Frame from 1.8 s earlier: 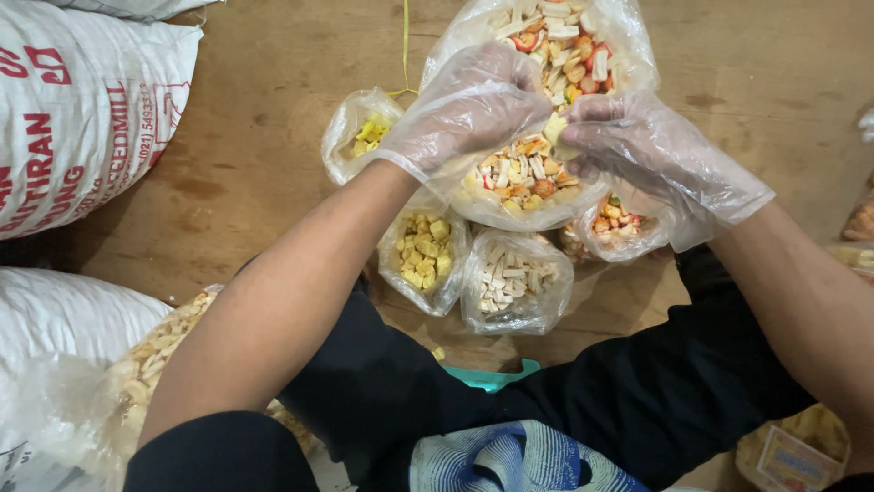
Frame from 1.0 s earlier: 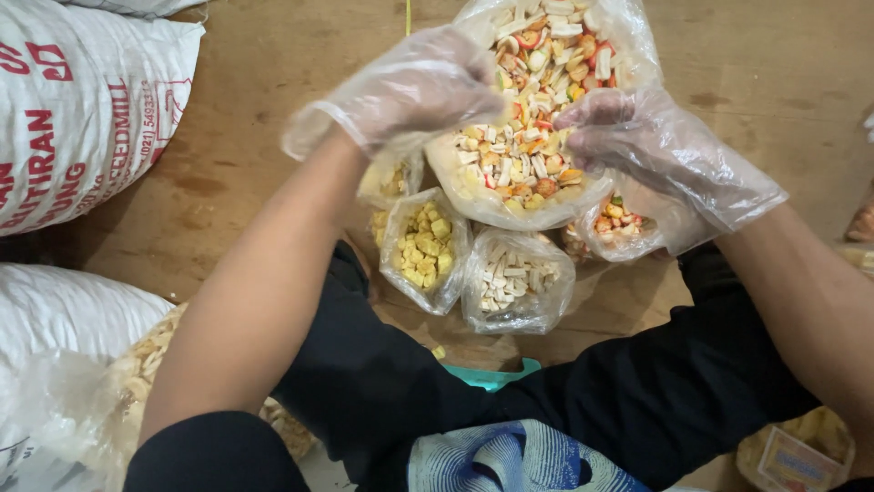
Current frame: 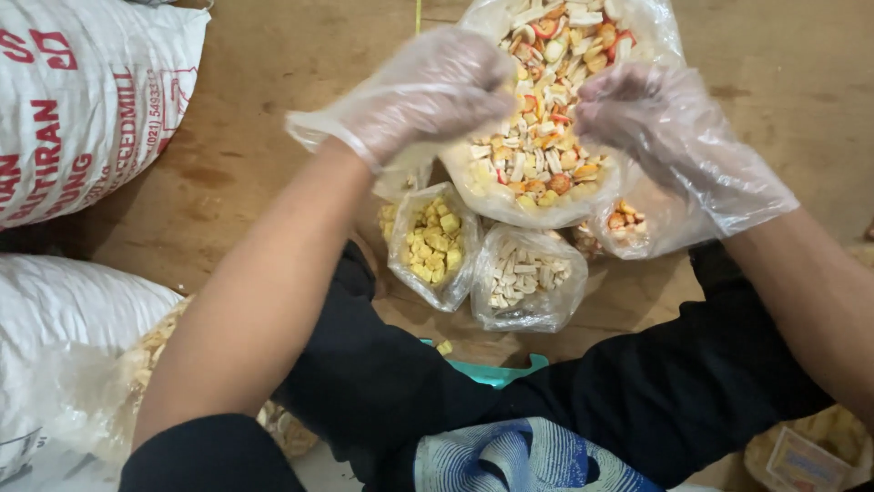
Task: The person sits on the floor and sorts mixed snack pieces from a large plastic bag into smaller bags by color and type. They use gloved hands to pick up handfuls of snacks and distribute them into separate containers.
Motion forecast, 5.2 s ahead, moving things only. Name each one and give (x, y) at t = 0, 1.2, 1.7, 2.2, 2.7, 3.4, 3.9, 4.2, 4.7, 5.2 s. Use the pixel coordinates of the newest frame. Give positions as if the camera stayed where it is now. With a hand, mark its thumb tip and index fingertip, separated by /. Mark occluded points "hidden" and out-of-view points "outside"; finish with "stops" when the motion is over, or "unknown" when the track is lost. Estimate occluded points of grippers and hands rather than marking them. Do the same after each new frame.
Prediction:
left hand: (495, 98)/(471, 100) (381, 195)/(372, 185) (391, 105)/(381, 132) (484, 60)/(468, 86) (471, 104)/(460, 120) (465, 124)/(464, 121) (481, 103)/(483, 124) (516, 109)/(496, 122) (548, 100)/(525, 116) (591, 91)/(584, 101)
right hand: (570, 115)/(574, 100) (646, 103)/(658, 91) (646, 101)/(649, 103) (611, 127)/(624, 139) (580, 137)/(612, 156) (608, 118)/(586, 93) (614, 95)/(624, 93) (605, 101)/(604, 80) (614, 98)/(604, 116) (612, 118)/(601, 103)

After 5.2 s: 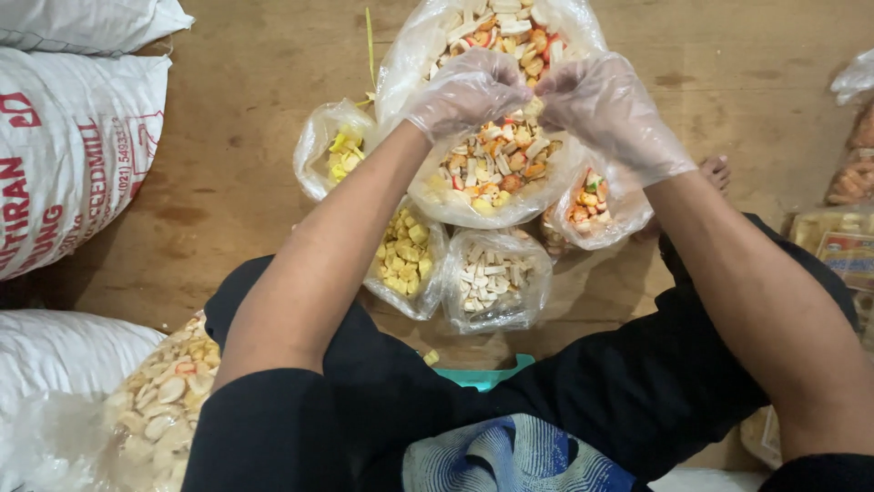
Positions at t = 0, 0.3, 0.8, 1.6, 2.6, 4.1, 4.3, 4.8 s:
left hand: (525, 96)/(519, 107) (533, 86)/(521, 93) (507, 85)/(517, 53) (463, 83)/(465, 67) (428, 134)/(412, 129) (346, 146)/(336, 153) (317, 109)/(311, 142) (413, 134)/(408, 150)
right hand: (544, 120)/(532, 107) (532, 95)/(529, 96) (568, 114)/(529, 90) (554, 122)/(568, 139) (503, 132)/(499, 125) (538, 71)/(546, 59) (537, 76)/(544, 64) (536, 153)/(558, 170)

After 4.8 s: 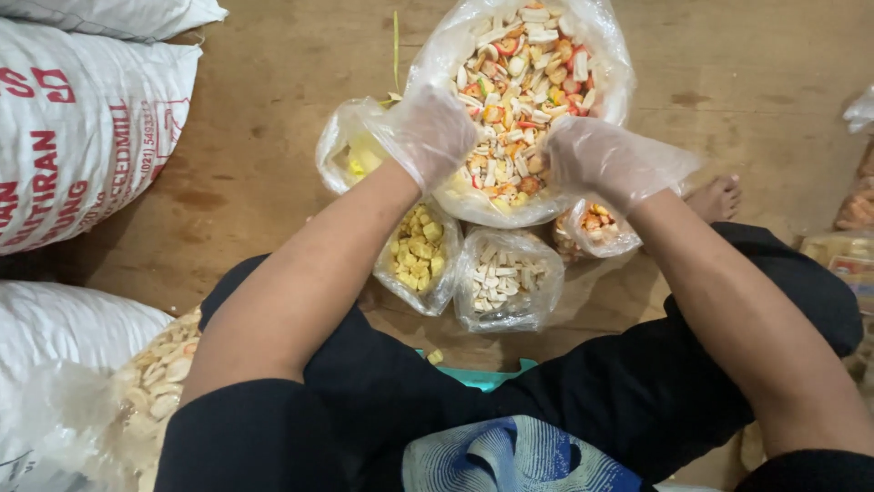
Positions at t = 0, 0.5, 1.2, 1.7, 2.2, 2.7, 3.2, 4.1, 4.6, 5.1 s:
left hand: (437, 132)/(431, 147) (442, 154)/(445, 146) (438, 117)/(440, 133) (437, 98)/(443, 117) (507, 104)/(495, 123) (545, 117)/(539, 123) (467, 116)/(475, 130) (457, 141)/(458, 159) (483, 156)/(478, 172) (545, 197)/(535, 203)
right hand: (555, 158)/(576, 176) (570, 145)/(569, 146) (622, 120)/(628, 126) (673, 177)/(671, 148) (588, 141)/(566, 103) (512, 117)/(521, 109) (575, 118)/(616, 144) (567, 150)/(589, 172) (542, 165)/(559, 160) (510, 211)/(541, 209)

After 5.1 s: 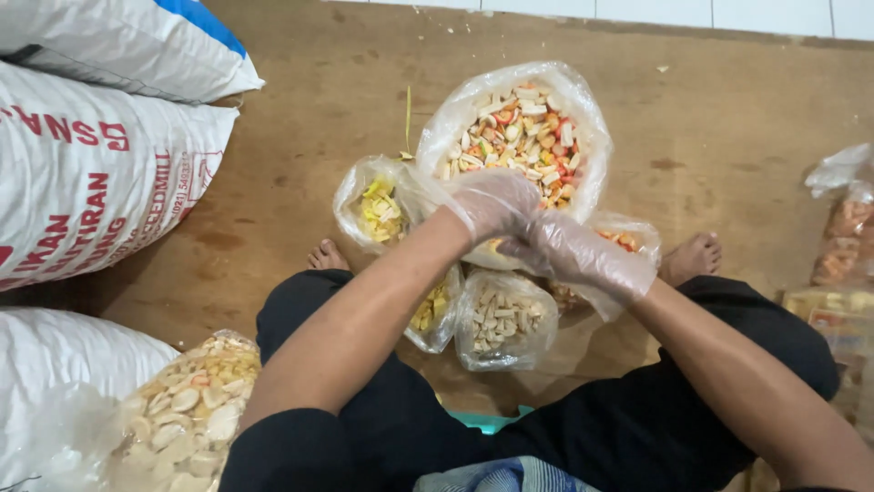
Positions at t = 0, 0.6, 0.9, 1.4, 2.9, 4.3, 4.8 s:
left hand: (534, 244)/(526, 249) (493, 279)/(519, 262) (474, 319)/(480, 305) (483, 326)/(492, 308) (509, 247)/(506, 251) (489, 210)/(488, 208) (493, 214)/(491, 199)
right hand: (504, 256)/(531, 255) (515, 329)/(526, 328) (502, 338)/(505, 341) (499, 327)/(500, 313) (521, 229)/(537, 222) (524, 224)/(523, 222) (514, 228)/(523, 224)

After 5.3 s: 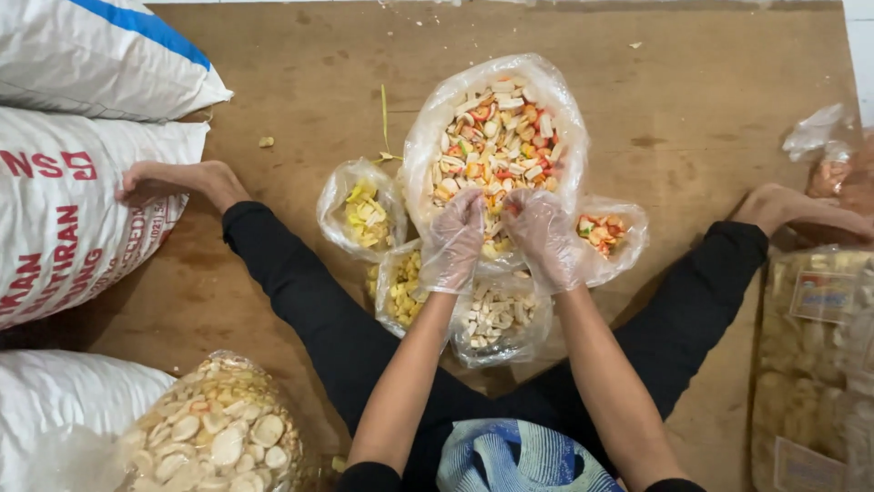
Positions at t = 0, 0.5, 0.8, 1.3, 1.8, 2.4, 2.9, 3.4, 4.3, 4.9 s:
red-orange snack piece: (512, 209) (514, 202) (602, 203) hidden hidden hidden hidden hidden hidden hidden
left hand: (482, 199)/(482, 191) (500, 225)/(493, 224) (495, 231)/(490, 229) (490, 227)/(495, 222) (468, 196)/(461, 182) (468, 211)/(456, 212) (454, 193)/(462, 178) (458, 214)/(463, 202) (460, 224)/(467, 217) (464, 227)/(475, 219)
right hand: (498, 225)/(500, 218) (503, 216)/(506, 196) (600, 203)/(602, 188) (608, 240)/(608, 240) (489, 219)/(486, 206) (490, 238)/(490, 230) (496, 207)/(497, 207) (504, 216)/(503, 208) (590, 260)/(606, 240) (463, 250)/(461, 243)

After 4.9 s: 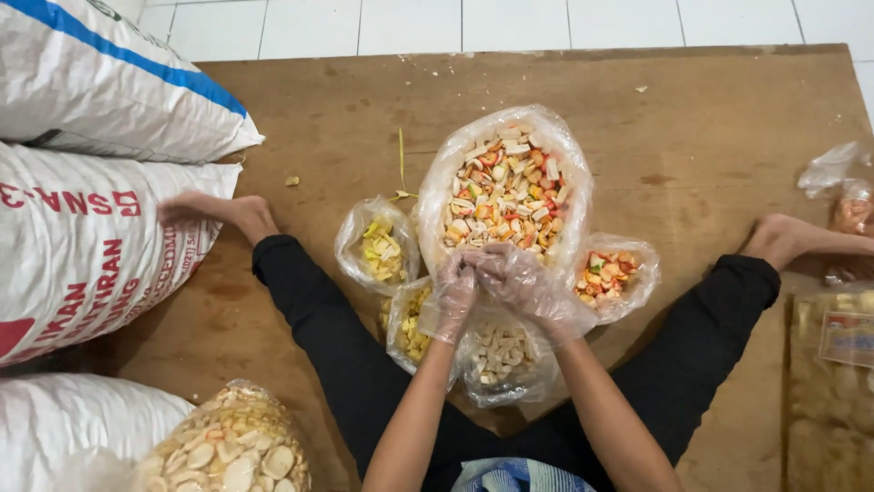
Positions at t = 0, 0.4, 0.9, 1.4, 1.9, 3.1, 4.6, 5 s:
left hand: (475, 263)/(486, 256) (488, 254)/(492, 239) (498, 256)/(496, 244) (491, 259)/(490, 243) (493, 263)/(490, 247) (481, 258)/(476, 253) (469, 267)/(466, 273) (457, 248)/(460, 260)
right hand: (474, 286)/(472, 278) (481, 279)/(476, 277) (497, 249)/(497, 242) (567, 238)/(569, 225) (595, 286)/(602, 282) (498, 243)/(513, 236) (506, 232)/(512, 240) (572, 202)/(585, 200)

